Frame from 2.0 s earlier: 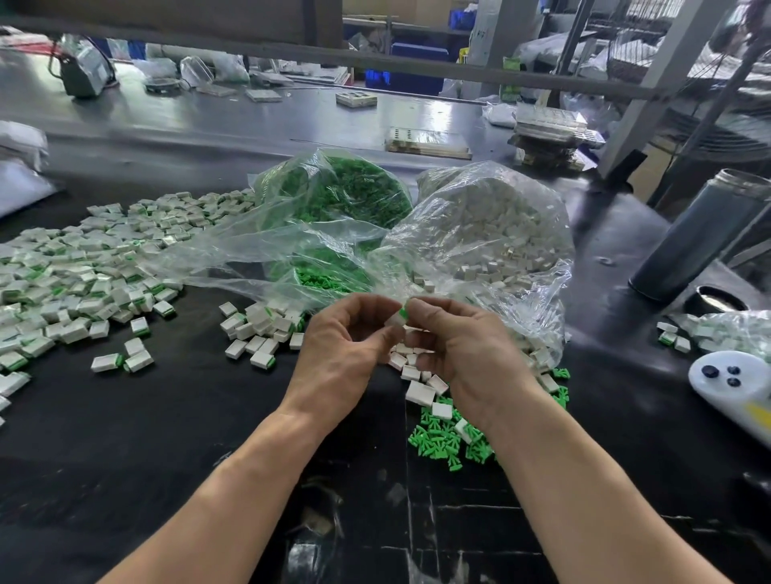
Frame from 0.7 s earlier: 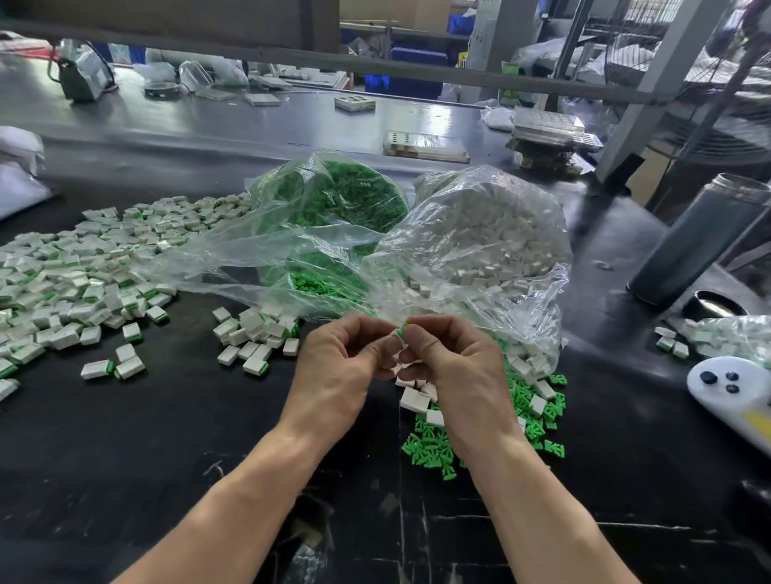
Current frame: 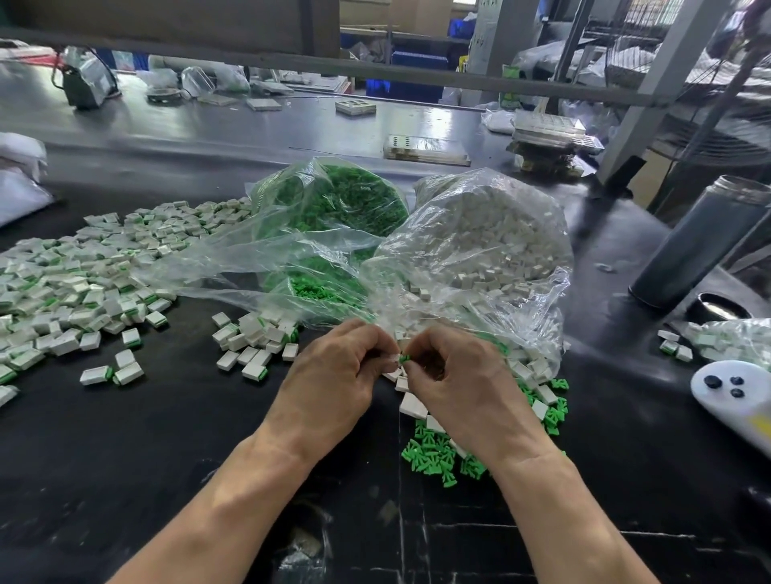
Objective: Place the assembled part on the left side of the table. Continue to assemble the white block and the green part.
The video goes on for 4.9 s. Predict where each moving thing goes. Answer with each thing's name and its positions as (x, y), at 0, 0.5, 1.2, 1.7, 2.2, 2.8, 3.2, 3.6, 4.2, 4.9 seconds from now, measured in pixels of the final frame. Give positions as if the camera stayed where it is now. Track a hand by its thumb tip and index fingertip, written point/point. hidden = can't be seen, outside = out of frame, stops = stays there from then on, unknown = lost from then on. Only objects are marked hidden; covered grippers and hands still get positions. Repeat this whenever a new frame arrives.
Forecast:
small white plastic block: (396, 358) (391, 345) (389, 335) (421, 338) (424, 335) (426, 335) (427, 337) (395, 340) (258, 319) hidden
small green plastic clip: (404, 358) (398, 345) (399, 334) (429, 338) (431, 333) (432, 332) (433, 334) (403, 339) hidden hidden
left hand: (392, 359)/(399, 355) (385, 352)/(391, 348) (390, 340)/(394, 336) (423, 345)/(420, 343) (433, 340)/(434, 334) (437, 337)/(436, 332) (435, 340)/(434, 335) (401, 344)/(398, 338) (273, 315)/(265, 305) (383, 362)/(374, 341)
right hand: (404, 361)/(403, 361) (401, 349)/(400, 351) (419, 331)/(405, 329) (442, 307)/(388, 366) (437, 308)/(385, 339) (450, 314)/(392, 338) (446, 318)/(390, 337) (441, 312)/(417, 353) (456, 329)/(452, 365) (435, 366)/(442, 369)

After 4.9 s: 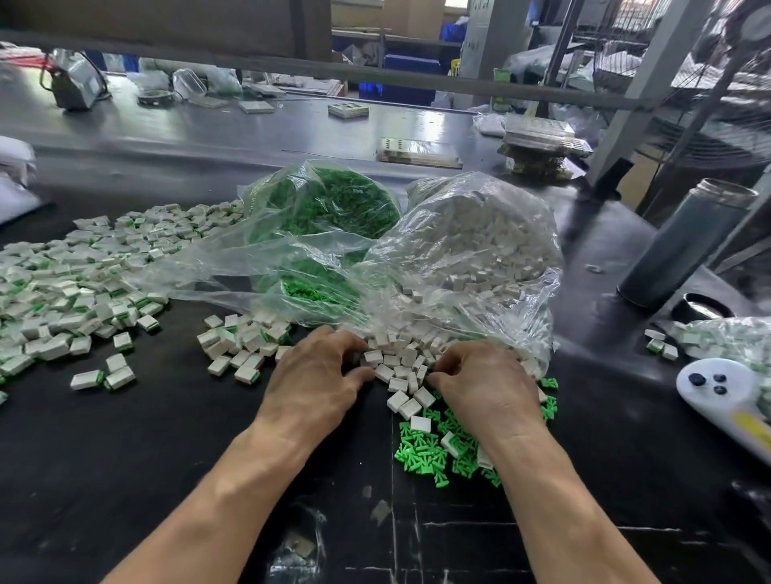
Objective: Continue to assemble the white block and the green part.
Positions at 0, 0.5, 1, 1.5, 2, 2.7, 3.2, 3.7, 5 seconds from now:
small white plastic block: hidden (369, 349) (383, 332) (380, 333) (384, 334) (384, 351) (382, 342) (385, 352) (417, 344)
small green plastic clip: hidden (421, 339) (400, 325) (394, 328) (397, 329) (395, 352) (391, 341) hidden (425, 340)
left hand: (376, 364)/(367, 343) (373, 350)/(374, 338) (388, 339)/(385, 327) (392, 338)/(388, 329) (396, 338)/(393, 328) (386, 362)/(390, 350) (382, 350)/(387, 342) (385, 362)/(391, 352) (425, 346)/(424, 344)
right hand: (427, 367)/(434, 370) (422, 338)/(429, 338) (404, 330)/(406, 325) (398, 333)/(400, 326) (402, 337)/(402, 326) (402, 355)/(392, 351) (395, 345)/(393, 342) (396, 356)/(391, 356) (435, 322)/(384, 329)

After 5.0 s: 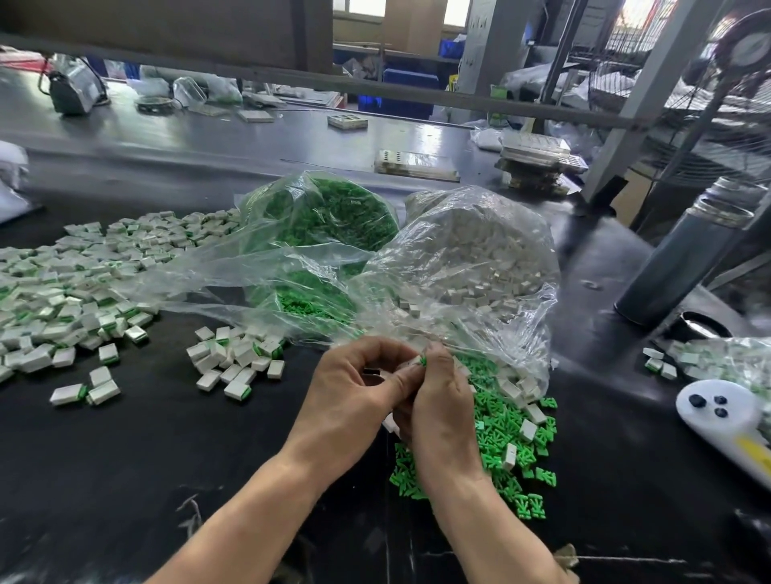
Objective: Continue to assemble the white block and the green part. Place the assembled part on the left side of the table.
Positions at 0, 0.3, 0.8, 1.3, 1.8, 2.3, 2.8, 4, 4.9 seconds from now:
small white plastic block: (414, 362) (418, 360) (419, 361) (420, 360) (416, 356) (388, 352) (336, 354) hidden hidden
small green plastic clip: (423, 359) (425, 358) (427, 359) (427, 357) (423, 354) (394, 351) hidden hidden hidden
left hand: (423, 365)/(422, 363) (422, 365)/(419, 360) (425, 365)/(424, 362) (428, 361)/(425, 360) (424, 360)/(421, 358) (395, 356)/(390, 352) (336, 361)/(335, 360) (386, 376)/(381, 362) (397, 370)/(393, 358)
right hand: (433, 340)/(381, 346) (435, 336)/(381, 365) (435, 339)/(386, 358) (433, 344)/(391, 374) (438, 328)/(386, 369) (398, 357)/(396, 351) (418, 351)/(414, 362) (430, 399)/(442, 400) (408, 357)/(408, 356)

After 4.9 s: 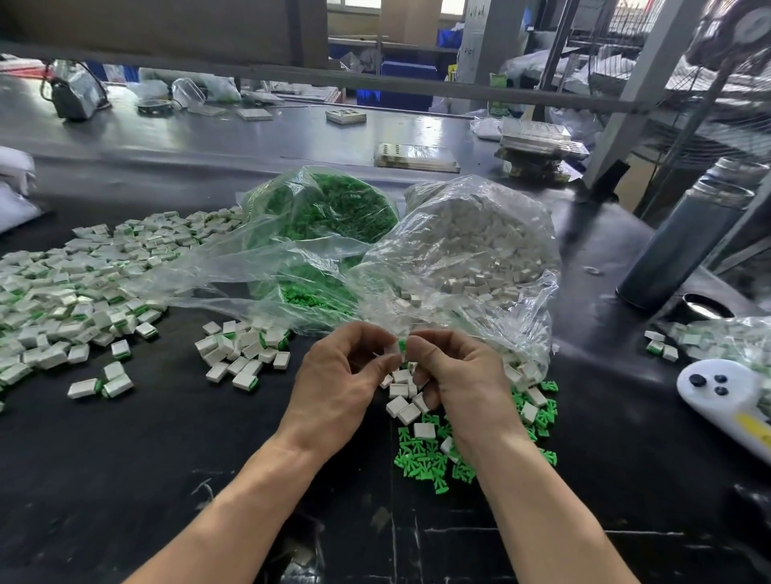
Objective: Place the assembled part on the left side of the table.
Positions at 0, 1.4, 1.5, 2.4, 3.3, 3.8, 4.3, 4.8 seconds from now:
small white plastic block: (395, 350) (390, 346) (390, 346) (389, 341) (392, 350) (395, 341) (414, 349) (410, 342)
small green plastic clip: (402, 346) (396, 345) (396, 345) hidden hidden (403, 340) (422, 349) (417, 342)
left hand: (398, 357)/(394, 345) (392, 351)/(394, 343) (391, 353)/(394, 349) (389, 347)/(395, 344) (388, 356)/(395, 354) (396, 343)/(398, 333) (412, 353)/(412, 355) (410, 346)/(408, 340)
right hand: (409, 344)/(410, 343) (402, 348)/(400, 348) (400, 348)/(397, 349) (399, 349)/(392, 345) (401, 358)/(395, 356) (420, 322)/(385, 347) (425, 319)/(386, 372) (426, 313)/(375, 364)

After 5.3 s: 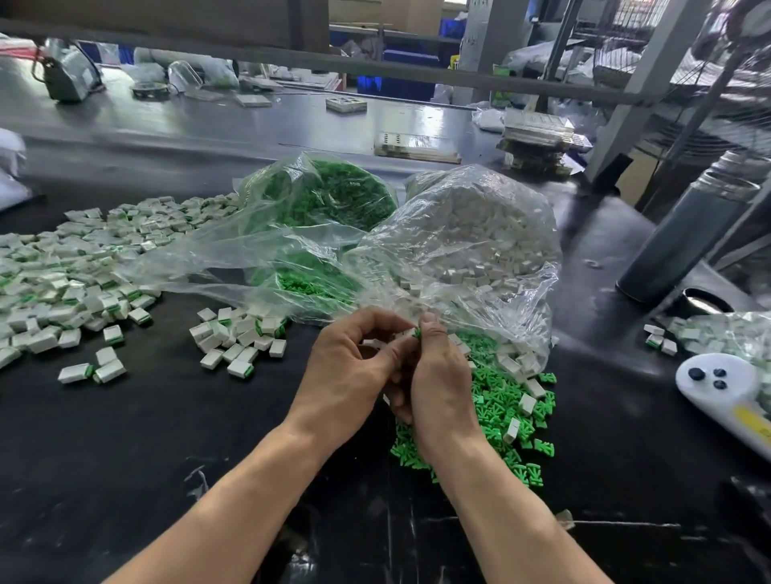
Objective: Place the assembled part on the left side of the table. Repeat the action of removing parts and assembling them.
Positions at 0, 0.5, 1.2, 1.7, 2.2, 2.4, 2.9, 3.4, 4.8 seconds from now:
small white plastic block: (410, 334) (417, 334) (417, 334) (415, 333) (370, 330) (325, 335) hidden hidden hidden
small green plastic clip: (417, 332) (423, 330) (422, 331) (422, 332) (376, 329) hidden hidden hidden hidden
left hand: (414, 339)/(413, 337) (423, 337)/(420, 335) (424, 336)/(420, 335) (417, 336)/(414, 333) (373, 334)/(373, 326) (327, 337)/(326, 337) (255, 315)/(253, 313) (334, 336)/(331, 340) (380, 330)/(388, 325)
right hand: (425, 310)/(378, 350) (432, 314)/(384, 317) (427, 323)/(383, 338) (438, 304)/(387, 355) (459, 310)/(435, 311) (450, 314)/(431, 321) (445, 319)/(435, 338) (430, 355)/(435, 365) (419, 400)/(430, 397)

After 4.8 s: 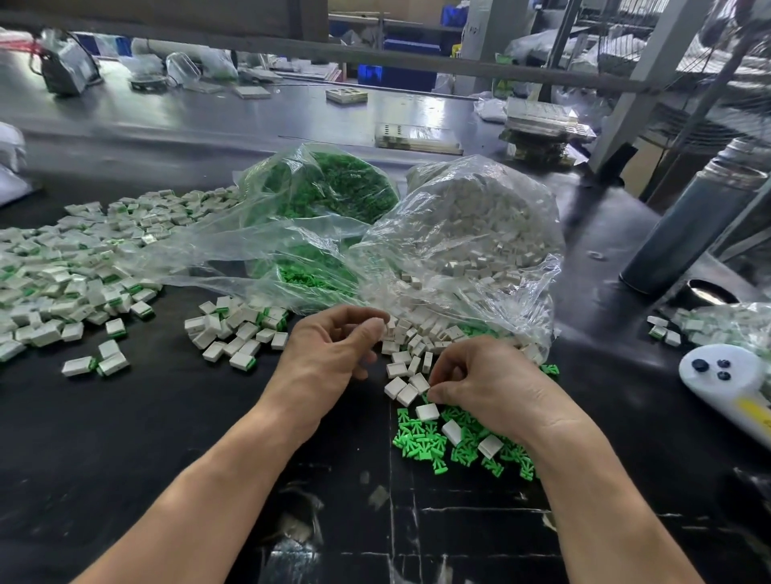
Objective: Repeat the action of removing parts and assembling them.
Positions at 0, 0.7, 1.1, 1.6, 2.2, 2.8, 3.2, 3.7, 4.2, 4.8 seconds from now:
small green plastic clip: hidden hidden hidden (414, 353) (399, 333) (397, 327) (397, 325) (397, 324) (396, 324) (395, 333)
left hand: (382, 322)/(390, 317) (387, 333)/(385, 323) (396, 350)/(385, 326) (400, 346)/(390, 330) (399, 342)/(393, 329) (394, 345)/(389, 333) (394, 346)/(390, 336) (394, 338)/(392, 333) (392, 330)/(393, 326) (379, 340)/(391, 333)
right hand: (422, 391)/(432, 389) (414, 394)/(429, 390) (414, 386)/(426, 381) (413, 351)/(419, 343) (408, 326)/(407, 327) (397, 328)/(400, 331) (397, 330)/(397, 335) (392, 331)/(389, 336) (402, 328)/(400, 326) (398, 340)/(393, 339)

